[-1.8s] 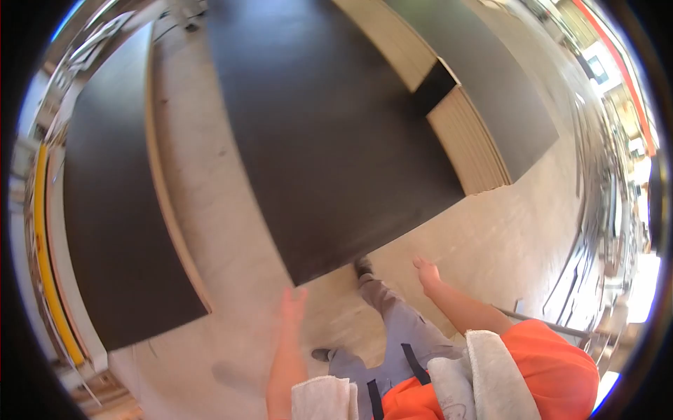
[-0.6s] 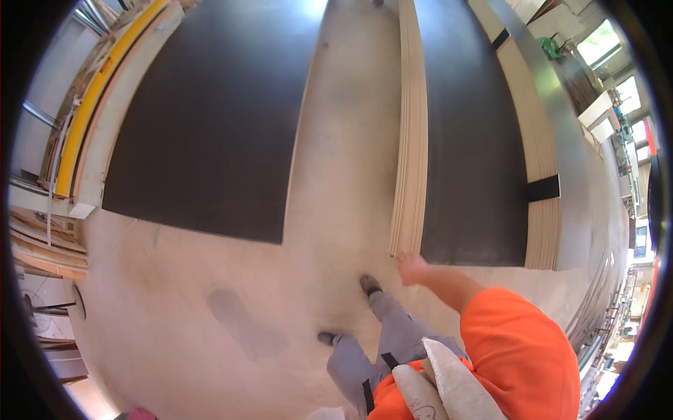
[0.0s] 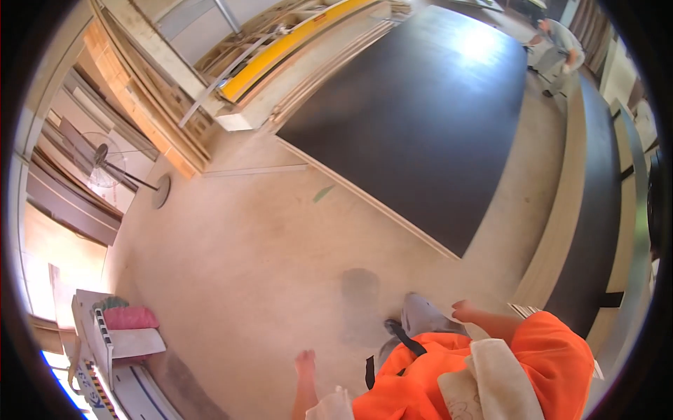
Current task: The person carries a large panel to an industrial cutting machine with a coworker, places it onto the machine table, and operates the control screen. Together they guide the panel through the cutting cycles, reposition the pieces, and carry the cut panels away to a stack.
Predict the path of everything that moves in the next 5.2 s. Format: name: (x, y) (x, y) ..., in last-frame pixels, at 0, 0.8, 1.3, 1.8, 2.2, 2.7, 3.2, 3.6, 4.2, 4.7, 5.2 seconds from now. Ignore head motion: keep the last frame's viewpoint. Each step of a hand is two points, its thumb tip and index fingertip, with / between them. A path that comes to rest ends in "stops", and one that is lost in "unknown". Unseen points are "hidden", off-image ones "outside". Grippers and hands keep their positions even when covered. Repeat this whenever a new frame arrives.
large black panel: (431, 115) (431, 115) (431, 115) (302, 143) (334, 126) (376, 102) (284, 226) (210, 241) (148, 272) (137, 321) (114, 343)
left hand: (312, 352)/(312, 358) (190, 232)/(192, 229) (235, 136)/(233, 134) (267, 117)/(266, 117) (248, 110)/(249, 109) (216, 103)/(218, 101) (201, 166)/(206, 168) (159, 201)/(163, 206) (136, 232)/(138, 230) (128, 244)/(132, 242) (110, 252)/(114, 249)
right hand: (452, 315)/(451, 307) (284, 188)/(288, 188) (302, 200)/(300, 208) (314, 207)/(315, 208) (298, 217)/(299, 216) (262, 228)/(267, 227) (204, 278)/(207, 277) (172, 323)/(176, 320) (138, 343)/(143, 341) (115, 336)/(120, 337) (105, 341)/(106, 343)

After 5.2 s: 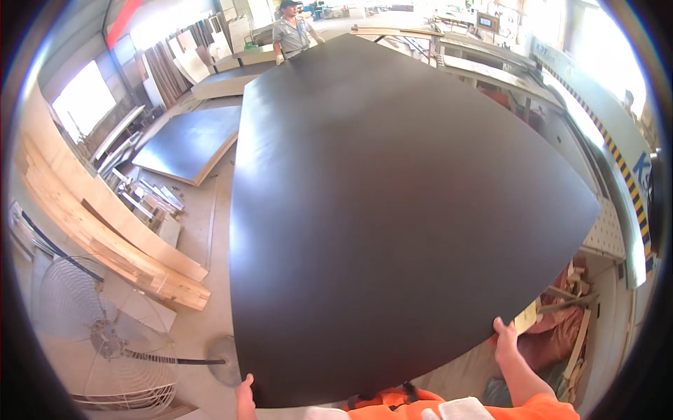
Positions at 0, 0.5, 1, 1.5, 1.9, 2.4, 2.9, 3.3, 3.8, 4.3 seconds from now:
large black panel: (384, 184) (472, 244) (519, 252) (525, 228) (517, 196) (508, 156) (499, 130) (503, 114) (511, 112) (522, 119)
left hand: (250, 375)/(251, 380) outside outside (386, 382)/(381, 376) (394, 290)/(389, 298) (412, 154)/(403, 145) (443, 121)/(438, 112) (447, 100)/(440, 90) (459, 96)/(452, 103) (462, 96)/(455, 103)
right hand: (498, 317)/(499, 312) (470, 408)/(484, 399) (480, 396)/(503, 379) (508, 337)/(530, 324) (514, 300)/(533, 292) unknown

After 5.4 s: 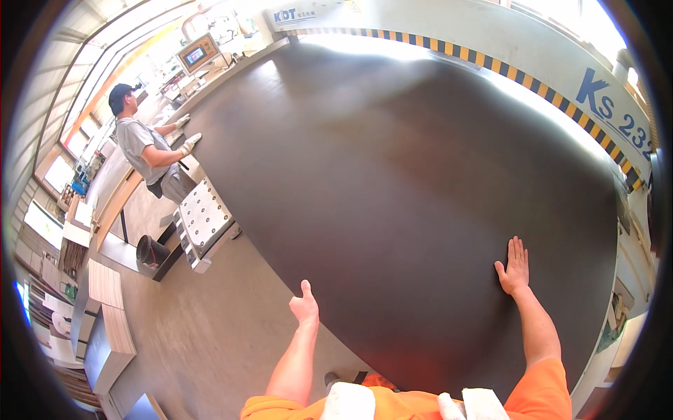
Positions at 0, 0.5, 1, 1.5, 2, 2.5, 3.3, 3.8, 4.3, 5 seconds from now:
large black panel: (405, 189) (430, 203) (463, 213) (378, 193) (389, 188) (394, 187) (292, 187) (180, 181) stops
left hand: (304, 281)/(308, 302) (292, 278)/(300, 294) (299, 275)/(308, 289) (303, 277)/(307, 299) (309, 275)/(311, 299) (308, 275)/(312, 297) (322, 281)/(328, 293) (248, 351)/(251, 358) (281, 352)/(283, 358) (278, 351)/(280, 354)

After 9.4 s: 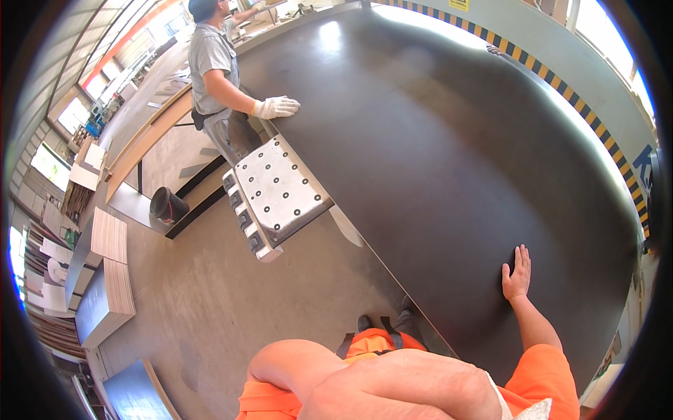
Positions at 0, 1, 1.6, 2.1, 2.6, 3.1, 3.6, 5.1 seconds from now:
large black panel: (442, 173) (458, 180) (466, 166) (463, 163) (466, 161) (399, 116) stops
right hand: (507, 267)/(519, 247) (507, 267)/(521, 248) (501, 272)/(518, 249) (504, 271)/(520, 247) (502, 269)/(519, 246) (479, 227)/(491, 204) (467, 205)/(477, 184) (471, 203)/(482, 183)

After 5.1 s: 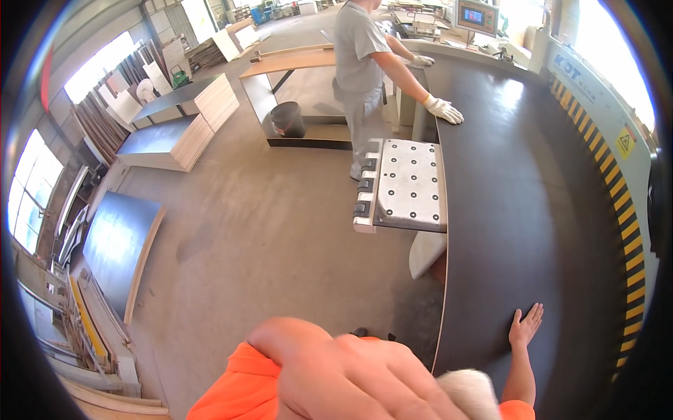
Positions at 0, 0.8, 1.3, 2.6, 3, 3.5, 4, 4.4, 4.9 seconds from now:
left hand: outside (366, 283)/(368, 283) (287, 347)/(286, 350) (451, 241)/(450, 208) stops

